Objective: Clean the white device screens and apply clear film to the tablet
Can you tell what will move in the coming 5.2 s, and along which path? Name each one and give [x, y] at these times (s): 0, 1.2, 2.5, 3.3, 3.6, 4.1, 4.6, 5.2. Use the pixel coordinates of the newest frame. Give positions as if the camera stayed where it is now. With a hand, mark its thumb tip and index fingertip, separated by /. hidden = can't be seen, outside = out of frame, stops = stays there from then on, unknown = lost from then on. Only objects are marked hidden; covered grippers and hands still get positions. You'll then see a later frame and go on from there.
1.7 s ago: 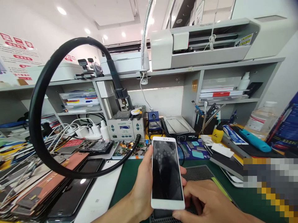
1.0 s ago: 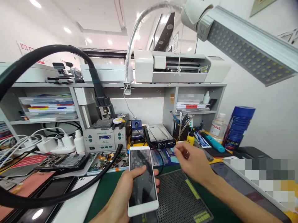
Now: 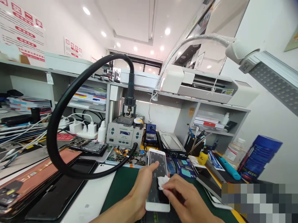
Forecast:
white smartphone: [157, 180] hidden [172, 205] [163, 194] [162, 190] [156, 179] [160, 178] [167, 180]
small white cleaning cloth: [163, 183] [167, 184] [174, 178] [178, 175] [175, 180] [167, 209] [168, 201] [172, 202]
right hand: [167, 191]/[162, 192] [166, 180]/[172, 186] [172, 170]/[172, 187] [176, 169]/[186, 195] [172, 175]/[183, 200] [163, 211]/[168, 220] [160, 207]/[161, 190] [162, 221]/[163, 173]

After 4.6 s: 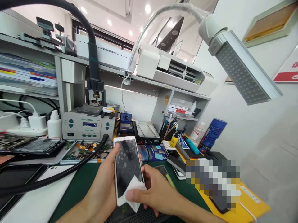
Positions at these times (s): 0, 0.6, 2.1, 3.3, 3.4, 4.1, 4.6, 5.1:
white smartphone: [129, 169] [136, 170] [150, 177] [131, 172] [130, 173] [126, 166] [127, 166] [130, 176]
small white cleaning cloth: [135, 192] [131, 194] [157, 159] [128, 203] [128, 203] [138, 188] [141, 190] [142, 189]
left hand: [127, 147]/[139, 154] [129, 147]/[142, 148] [144, 161]/[153, 160] [125, 145]/[143, 148] [125, 146]/[143, 148] [122, 147]/[137, 151] [124, 148]/[138, 150] [131, 150]/[143, 155]
right hand: [127, 199]/[132, 179] [125, 215]/[134, 162] [158, 150]/[157, 147] [124, 208]/[132, 162] [122, 209]/[132, 162] [132, 192]/[138, 156] [139, 193]/[141, 155] [147, 191]/[136, 163]

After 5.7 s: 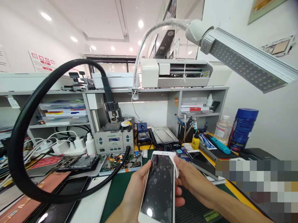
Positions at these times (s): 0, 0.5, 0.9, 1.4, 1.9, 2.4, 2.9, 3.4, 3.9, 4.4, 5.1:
white smartphone: [159, 187] [161, 188] [164, 193] [163, 191] [161, 188] [162, 186] [160, 183] [155, 180] [151, 179] [150, 175] [156, 182]
small white cleaning cloth: [175, 166] [180, 166] [186, 171] [184, 172] [176, 166] [165, 179] [159, 202] [154, 211] [158, 204] [165, 200] [170, 183]
left hand: [152, 160]/[179, 179] [155, 161]/[180, 183] [160, 168]/[183, 190] [172, 175]/[179, 181] [169, 166]/[174, 178] [159, 160]/[167, 164] [161, 163]/[162, 162] [154, 156]/[158, 162] [142, 156]/[158, 167] [140, 156]/[160, 163] [147, 156]/[164, 163]
right hand: [173, 156]/[164, 168] [174, 152]/[167, 170] [177, 158]/[172, 182] [180, 159]/[170, 170] [172, 159]/[171, 153] [162, 178]/[162, 162] [154, 206]/[154, 176] [152, 220]/[153, 171] [152, 211]/[156, 168] [159, 199]/[158, 163] [166, 176]/[161, 162]

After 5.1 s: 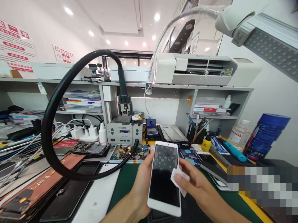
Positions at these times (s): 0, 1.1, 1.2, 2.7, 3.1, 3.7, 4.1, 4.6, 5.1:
white smartphone: [165, 177] [174, 190] [176, 192] [167, 176] [162, 175] [160, 171] [165, 177] [170, 186] [156, 169]
small white cleaning cloth: [180, 180] [190, 165] [190, 166] [166, 202] [165, 199] [178, 196] [181, 185] [188, 163] [195, 154]
left hand: [157, 150]/[174, 160] [168, 160]/[196, 205] [169, 162]/[197, 201] [157, 153]/[178, 164] [152, 150]/[170, 159] [150, 149]/[169, 156] [155, 151]/[172, 157] [165, 156]/[191, 182] [153, 146]/[170, 157]
right hand: [176, 172]/[171, 159] [184, 159]/[189, 171] [182, 161]/[187, 172] [159, 209]/[175, 158] [159, 204]/[168, 159] [174, 195]/[171, 157] [176, 177]/[172, 160] [183, 159]/[183, 169] [190, 148]/[189, 152]

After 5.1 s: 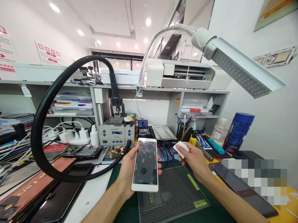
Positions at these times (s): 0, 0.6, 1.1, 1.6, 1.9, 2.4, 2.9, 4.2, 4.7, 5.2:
white smartphone: [146, 164] [140, 161] [144, 164] [143, 161] [141, 159] [142, 162] [149, 166] stops
small white cleaning cloth: [181, 149] [192, 149] [199, 162] stops
left hand: [143, 144]/[158, 153] [138, 145]/[146, 146] [140, 145]/[152, 150] [136, 143]/[150, 146] [134, 142]/[147, 145] [137, 143]/[151, 147] [143, 147]/[157, 151] [149, 148]/[157, 156] stops
right hand: [176, 145]/[176, 148] [187, 143]/[187, 142] [195, 135]/[194, 137] [169, 163]/[168, 162] [143, 195]/[140, 161] [144, 185]/[139, 167] [154, 155]/[153, 146] [160, 154]/[159, 148] [162, 155]/[160, 148] [161, 152]/[161, 149]

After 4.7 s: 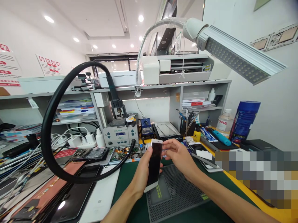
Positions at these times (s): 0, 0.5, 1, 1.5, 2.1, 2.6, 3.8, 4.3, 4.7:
left hand: [152, 146]/[161, 152] [151, 146]/[161, 153] [151, 145]/[162, 154] [151, 146]/[161, 154] [152, 146]/[162, 154] [150, 145]/[161, 153] [145, 143]/[156, 149] [150, 146]/[157, 153] [151, 147]/[157, 154]
right hand: [165, 151]/[163, 145] [165, 149]/[164, 145] [166, 150]/[164, 147] [166, 151]/[161, 144] [168, 152]/[164, 146] [166, 147]/[165, 147] [161, 148]/[163, 147] [158, 150]/[166, 146] [160, 149]/[167, 150]

